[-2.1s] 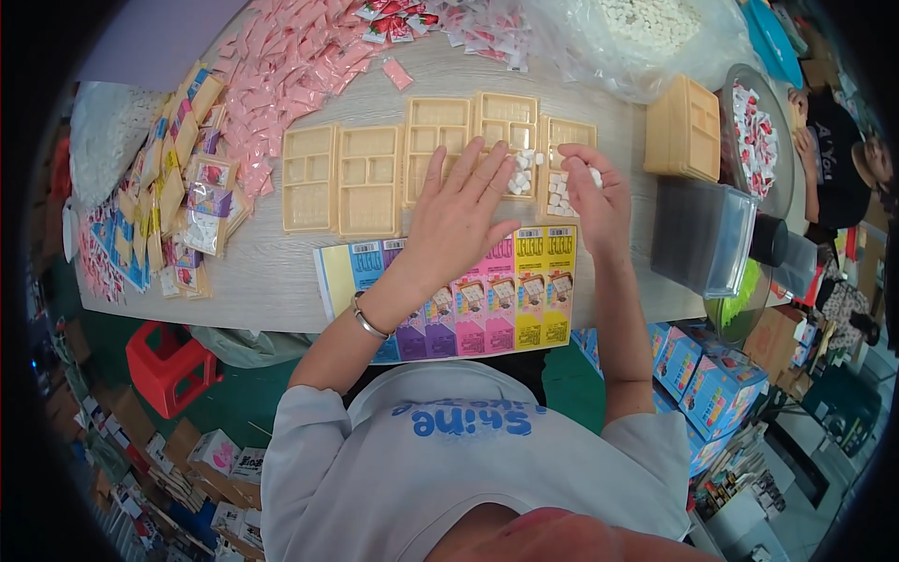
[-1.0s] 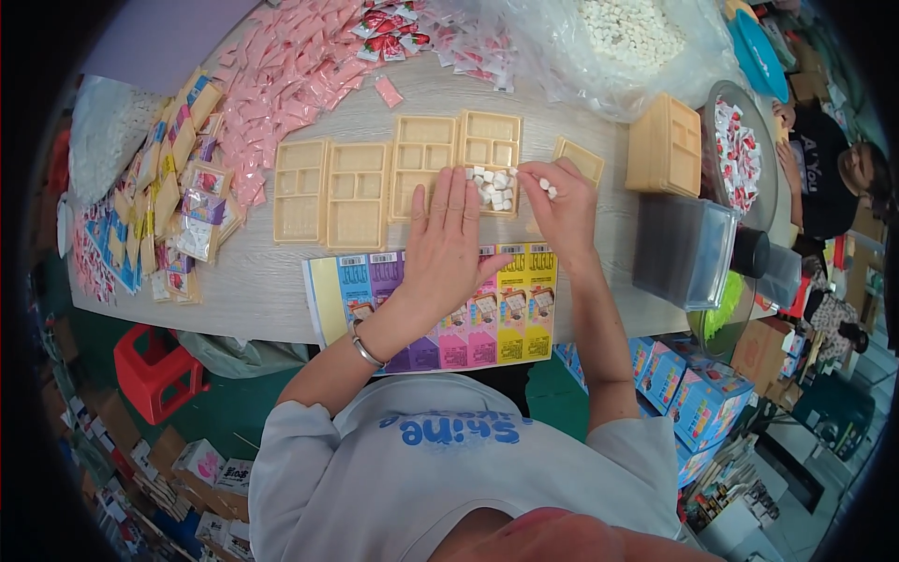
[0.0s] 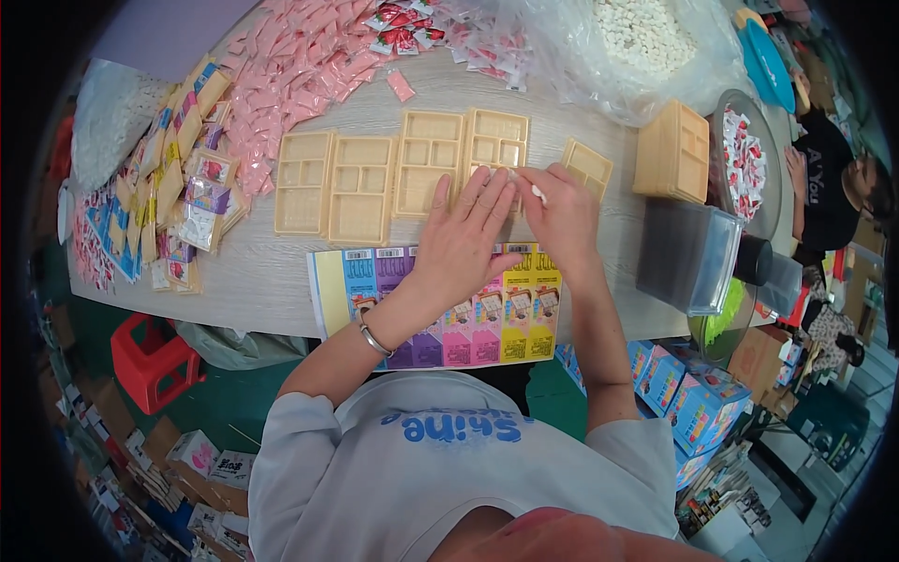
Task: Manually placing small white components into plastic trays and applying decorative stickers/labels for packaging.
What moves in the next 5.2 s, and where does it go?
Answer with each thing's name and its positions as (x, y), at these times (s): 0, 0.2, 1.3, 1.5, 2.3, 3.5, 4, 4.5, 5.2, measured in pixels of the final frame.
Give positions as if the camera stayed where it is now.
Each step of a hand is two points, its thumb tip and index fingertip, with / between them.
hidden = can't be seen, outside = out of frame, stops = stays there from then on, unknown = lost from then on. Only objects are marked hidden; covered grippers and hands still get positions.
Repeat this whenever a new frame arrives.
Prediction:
beige plastic compartment tray: (428, 164) (428, 164) (428, 164) (428, 164) (432, 183) (437, 172) stops
handful of small white pieces: (538, 194) (621, 149) hidden hidden hidden hidden hidden hidden hidden
handful of small white pieces: hidden hidden (612, 110) (505, 177) (442, 206) (440, 199) stops
left hand: (516, 259)/(509, 186) (521, 255)/(513, 181) (445, 228)/(434, 168) (449, 232)/(435, 171) (452, 232)/(436, 175) (472, 252)/(450, 182) (420, 228)/(414, 177) (460, 274)/(447, 204) (485, 264)/(463, 188)
right hand: (524, 183)/(521, 169) (602, 127)/(591, 117) (619, 87)/(614, 82) (516, 142)/(503, 140) (505, 153)/(483, 175) (515, 168)/(507, 150) (462, 199)/(458, 180) (623, 10)/(640, 9) (604, 19)/(609, 9)

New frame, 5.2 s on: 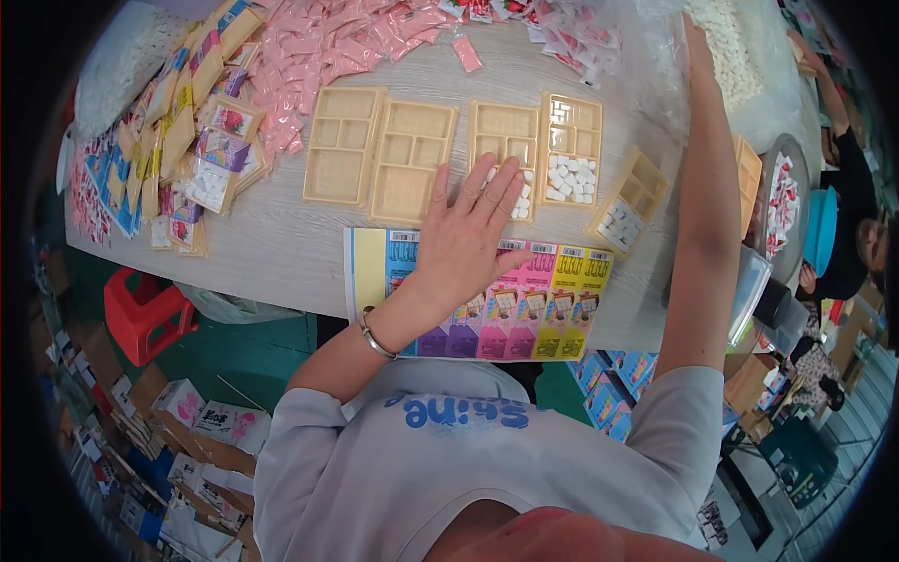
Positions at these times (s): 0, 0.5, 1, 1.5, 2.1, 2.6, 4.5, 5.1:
handful of small white pieces: hidden (731, 69) (533, 182) (554, 189) (584, 232) (584, 245) (424, 183) (426, 190)
left hand: (525, 260)/(516, 178) (458, 209)/(447, 166) (480, 207)/(482, 175) (488, 191)/(490, 178) (497, 188)/(502, 166) (490, 223)/(487, 181) (414, 211)/(398, 170) (435, 229)/(412, 164)
right hand: (668, 26)/(673, 16) (745, 34)/(728, 28) (510, 199)/(511, 176) (522, 181)/(525, 167) (598, 190)/(581, 180) (599, 209)/(581, 209) (469, 122)/(446, 135) (448, 138)/(435, 134)

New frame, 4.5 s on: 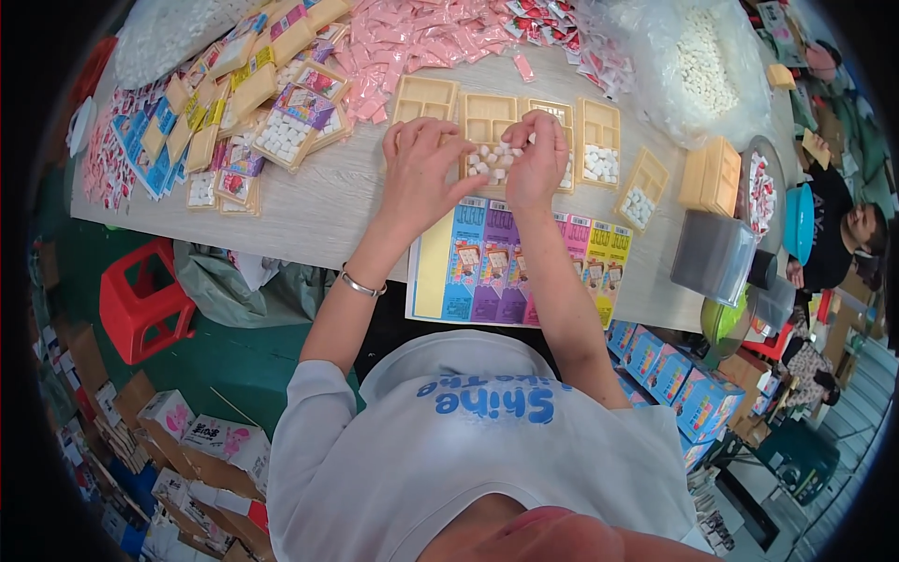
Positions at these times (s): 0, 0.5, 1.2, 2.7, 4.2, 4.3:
left hand: (479, 185)/(471, 148) (492, 204)/(480, 145) (491, 211)/(481, 149) (493, 232)/(481, 165) (415, 181)/(416, 150) (413, 186)/(412, 157)
right hand: (537, 113)/(518, 121) (518, 124)/(507, 121) (524, 172)/(516, 149) (515, 169)/(521, 159) (720, 65)/(714, 61) (724, 65)/(720, 64)

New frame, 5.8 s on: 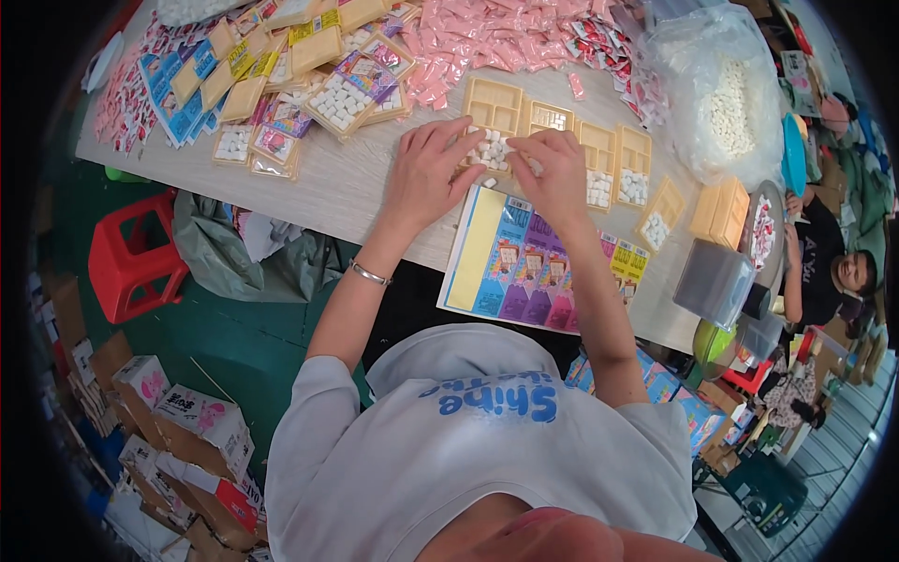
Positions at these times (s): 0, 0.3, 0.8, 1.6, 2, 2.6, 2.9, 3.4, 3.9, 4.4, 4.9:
left hand: (480, 169)/(480, 135) (492, 185)/(491, 133) (474, 160)/(450, 100) (483, 169)/(478, 158) (477, 179)/(479, 143) (497, 200)/(495, 139) (496, 207)/(499, 148) (483, 172)/(487, 124) (483, 174)/(486, 125) (482, 169)/(487, 125) (490, 199)/(506, 144)
right hand: (522, 151)/(516, 140) (536, 139)/(543, 118) (698, 112)/(697, 109) (546, 133)/(540, 117) (503, 148)/(504, 134) (509, 146)/(508, 130) (522, 131)/(523, 117) (512, 139)/(512, 130) (514, 146)/(514, 129) (512, 163)/(511, 145) (545, 200)/(554, 169)

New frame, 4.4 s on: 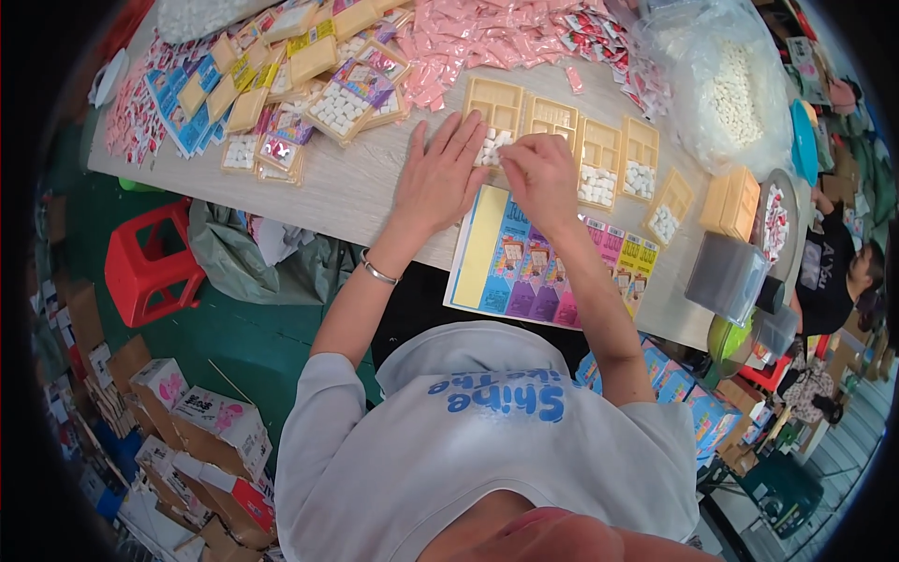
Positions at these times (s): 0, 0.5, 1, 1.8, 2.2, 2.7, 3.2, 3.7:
small pink sachet: (573, 79) (573, 79) (573, 79) (575, 68) (496, 92) (495, 94) hidden hidden
small pink sachet: hidden hidden hidden hidden hidden (554, 46) (551, 113) (551, 113)
small pink sachet: hidden hidden hidden hidden hidden hidden (542, 56) (610, 132)
left hand: (481, 168)/(483, 124) (491, 197)/(504, 142) (479, 194)/(491, 134) (477, 161)/(466, 110) (484, 166)/(473, 115) (488, 169)/(475, 115) (517, 135)/(505, 91) (513, 140)/(501, 96)
right hand: (511, 161)/(507, 142) (546, 196)/(553, 164) (540, 211)/(563, 172) (575, 72)/(583, 77) (512, 82)/(518, 76) (549, 49)/(557, 49) (550, 58)/(551, 51) (606, 125)/(611, 120)

